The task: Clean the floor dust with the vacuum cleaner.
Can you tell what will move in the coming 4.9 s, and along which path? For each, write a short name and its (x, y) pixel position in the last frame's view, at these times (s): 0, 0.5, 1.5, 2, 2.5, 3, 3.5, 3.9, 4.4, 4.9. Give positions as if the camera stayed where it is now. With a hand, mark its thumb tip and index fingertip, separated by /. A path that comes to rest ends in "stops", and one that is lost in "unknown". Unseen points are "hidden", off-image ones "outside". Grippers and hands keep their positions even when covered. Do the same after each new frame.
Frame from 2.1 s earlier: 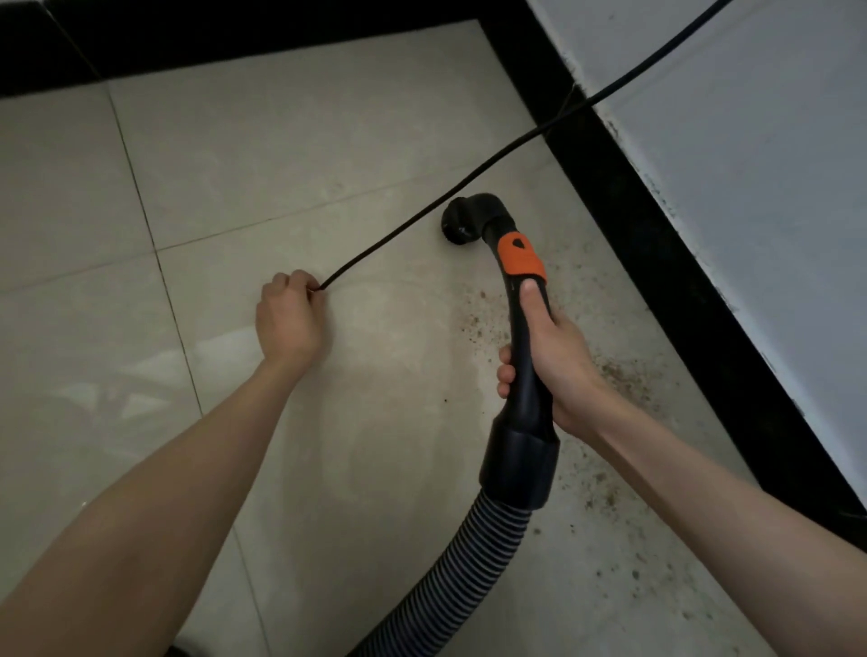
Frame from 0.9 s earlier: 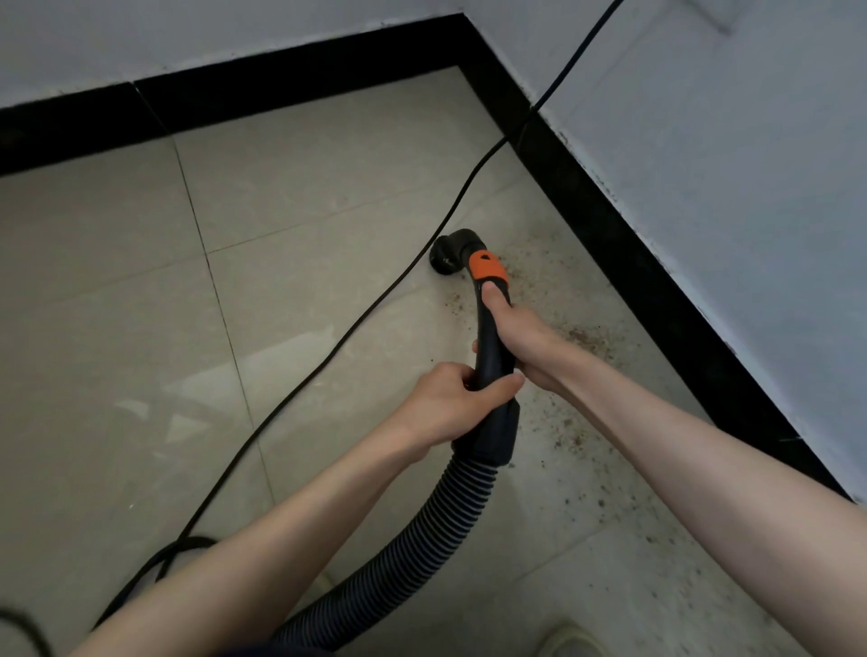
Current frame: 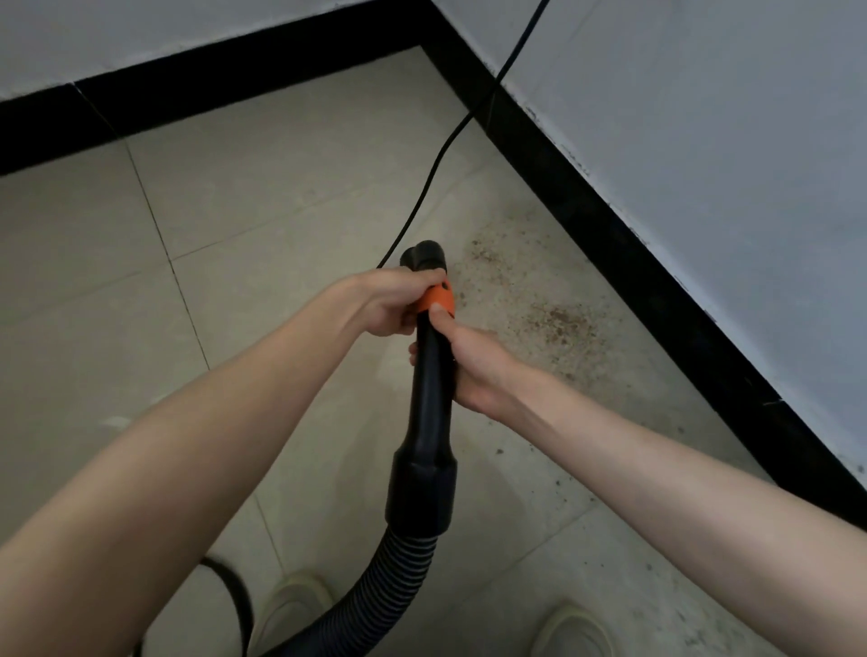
black vacuum hose with orange-banded handle and brush nozzle: (431, 404) (405, 397) (391, 488) (459, 452) (544, 469) (514, 438) (503, 433) (480, 411) (508, 428) (516, 431)
left hand: (448, 275)/(451, 296) (426, 255)/(429, 288) (378, 334)/(386, 364) (410, 318)/(424, 347) (475, 339)/(492, 368) (467, 317)/(486, 342) (473, 313)/(475, 344) (448, 299)/(453, 324) (473, 312)/(479, 340) (488, 310)/(492, 341)
right hand: (425, 306)/(409, 331) (393, 336)/(391, 374) (355, 420)/(367, 468) (410, 390)/(428, 441) (489, 410)/(504, 458) (477, 391)/(497, 428) (467, 390)/(491, 421) (447, 372)/(468, 394) (469, 389)/(496, 408) (477, 386)/(505, 406)

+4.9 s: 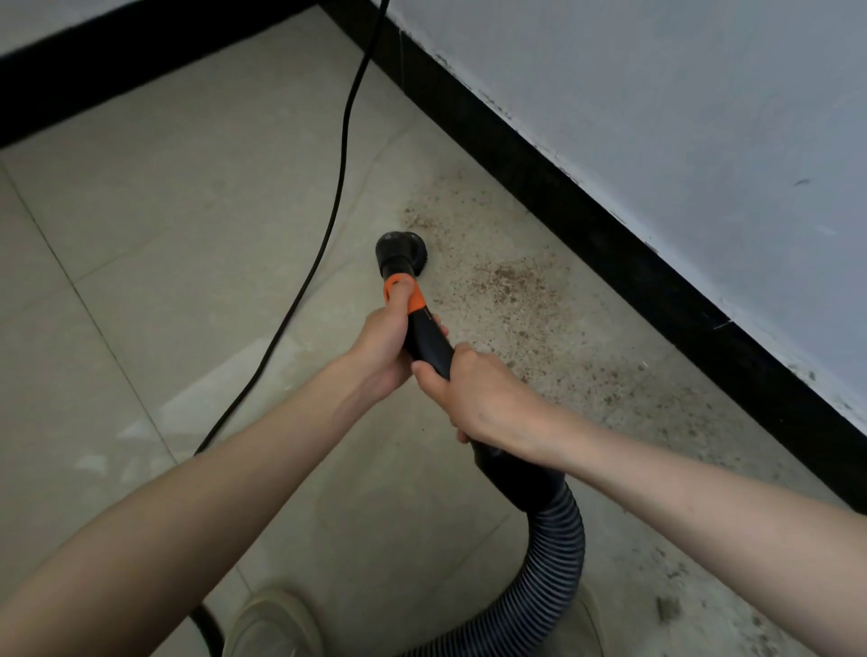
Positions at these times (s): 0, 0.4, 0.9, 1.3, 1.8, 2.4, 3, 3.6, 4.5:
black vacuum hose with orange-banded handle and brush nozzle: (462, 400) (421, 324) (451, 366) (459, 375) (421, 293) (466, 364) (429, 289) (431, 258) (468, 320)
left hand: (416, 277)/(426, 310) (390, 224)/(401, 260) (415, 250)/(425, 285) (427, 256)/(436, 292) (398, 188)/(407, 225) (447, 246)/(455, 285) (411, 184)/(421, 222) (421, 162)/(422, 196) (470, 212)/(469, 247)
right hand: (411, 360)/(447, 376) (380, 291)/(401, 299) (408, 326)/(438, 347) (417, 333)/(447, 354) (384, 254)/(400, 267) (433, 324)/(458, 346) (397, 252)/(419, 271) (407, 220)/(423, 243) (452, 305)/(457, 323)

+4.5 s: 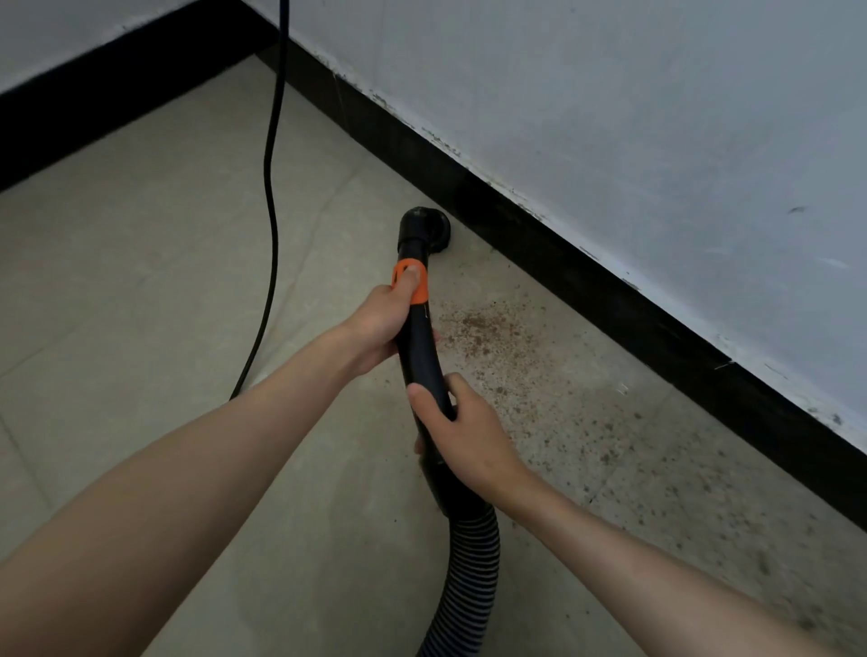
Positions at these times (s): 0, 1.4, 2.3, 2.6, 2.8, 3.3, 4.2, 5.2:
black vacuum hose with orange-banded handle and brush nozzle: (429, 393) (460, 409) (455, 420) (405, 375) (405, 419) (464, 487) (388, 469) (408, 448)
left hand: (421, 267)/(426, 304) (456, 273)/(463, 320) (465, 280)/(468, 325) (412, 251)/(409, 286) (411, 281)/(412, 325) (500, 337)/(493, 388) (396, 322)/(403, 374) (434, 307)/(434, 360)
right hand: (406, 382)/(416, 398) (438, 389)/(454, 418) (435, 396)/(447, 422) (379, 354)/(395, 390) (379, 400)/(399, 433) (442, 467)/(459, 496) (361, 455)/(384, 487) (386, 429)/(401, 465)

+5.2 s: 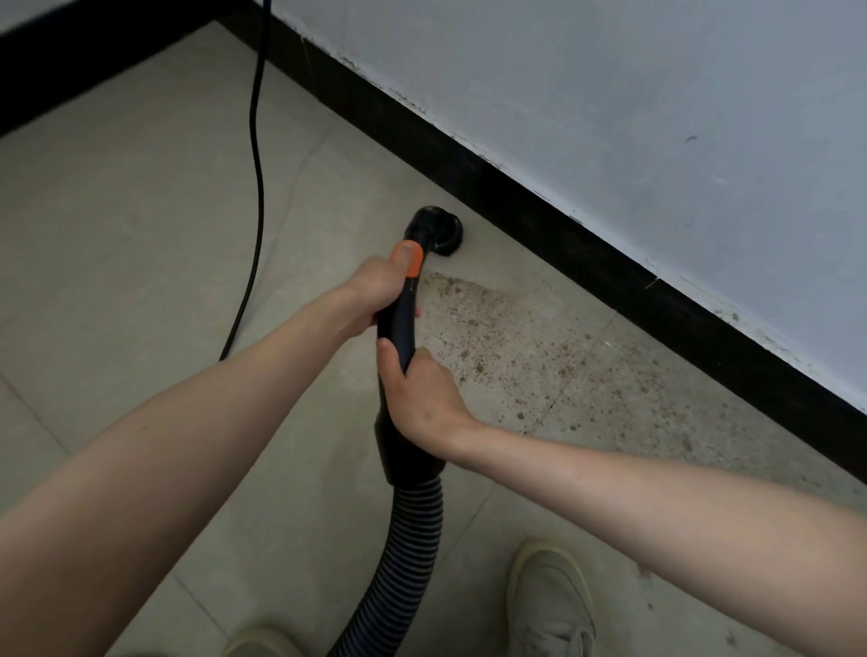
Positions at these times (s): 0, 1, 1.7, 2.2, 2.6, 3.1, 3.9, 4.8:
black vacuum hose with orange-banded handle and brush nozzle: (397, 358) (428, 425) (353, 418) (424, 438) (365, 418) (368, 455) (412, 469) (348, 481)
left hand: (412, 240)/(414, 287) (454, 297)/(453, 342) (345, 288)/(355, 328) (438, 304)/(438, 349) (372, 286)/(377, 330) (364, 318)/(367, 354) (424, 335)/(423, 372) (340, 339)/(348, 378)
right hand: (378, 334)/(391, 372) (407, 404)/(417, 443) (322, 396)/(350, 446) (400, 409)/(412, 460) (338, 391)/(356, 445) (333, 426)/(359, 485) (383, 432)/(397, 496) (311, 450)/(338, 521)

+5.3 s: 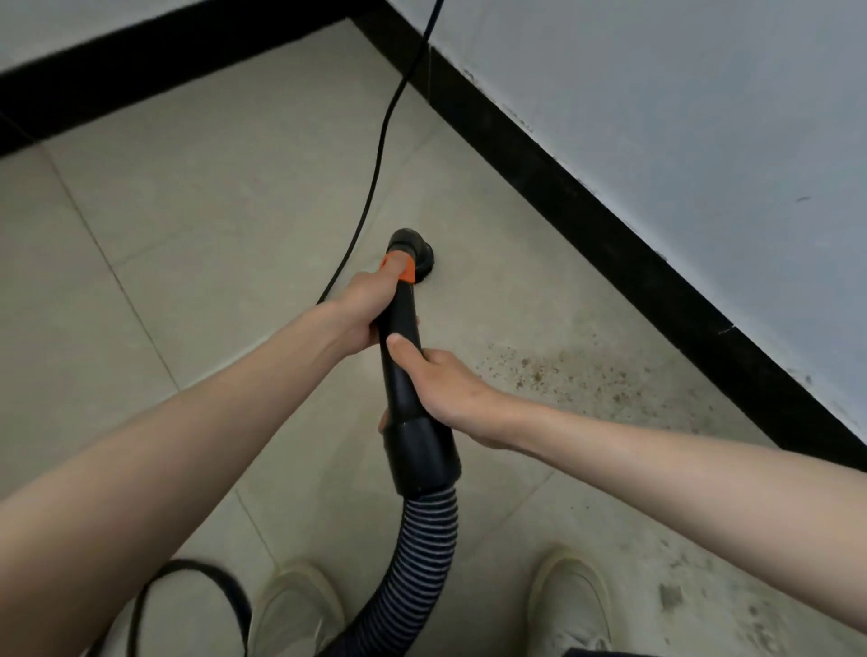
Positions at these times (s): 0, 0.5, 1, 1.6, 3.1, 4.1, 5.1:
black vacuum hose with orange-banded handle and brush nozzle: (404, 368) (343, 308) hidden hidden hidden hidden hidden
left hand: (409, 259)/(412, 291) (375, 226)/(388, 244) unknown
right hand: (380, 335)/(388, 387) (323, 285)/(314, 322) unknown

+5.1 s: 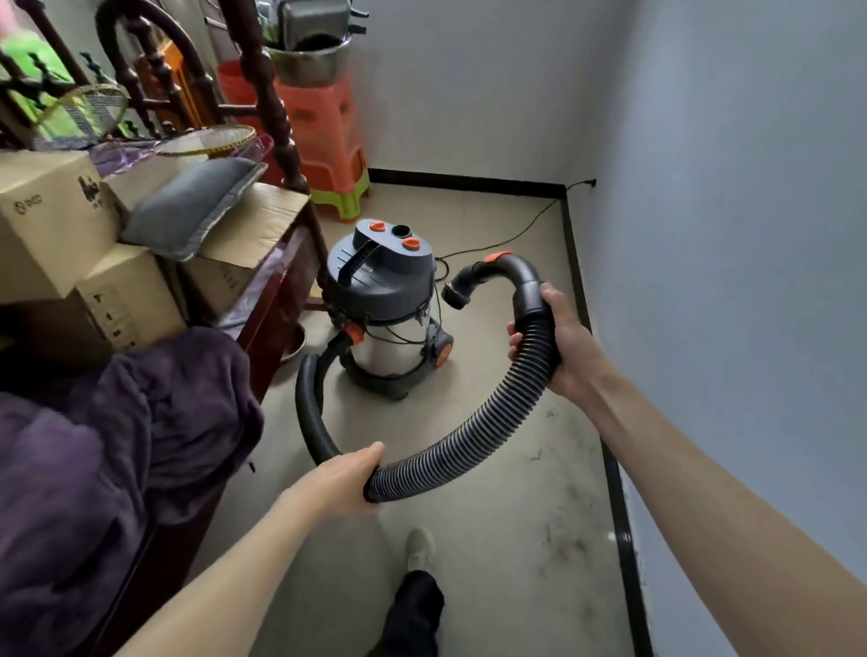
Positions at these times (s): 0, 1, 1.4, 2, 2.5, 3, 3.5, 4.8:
black vacuum hose with orange-banded handle and brush nozzle: (532, 339) outside outside outside outside outside (565, 508) (542, 447)
grey and steel vacuum canister with orange knobs: (386, 301) (317, 427) (331, 531) (382, 637) (377, 618) (396, 343) (396, 343) (411, 351)
left hand: (386, 499)/(375, 470) outside outside outside outside outside (398, 556)/(414, 534) (474, 463)/(470, 455)
right hand: (531, 287)/(513, 314) outside outside outside outside outside (553, 532)/(566, 525) (534, 456)/(540, 457)

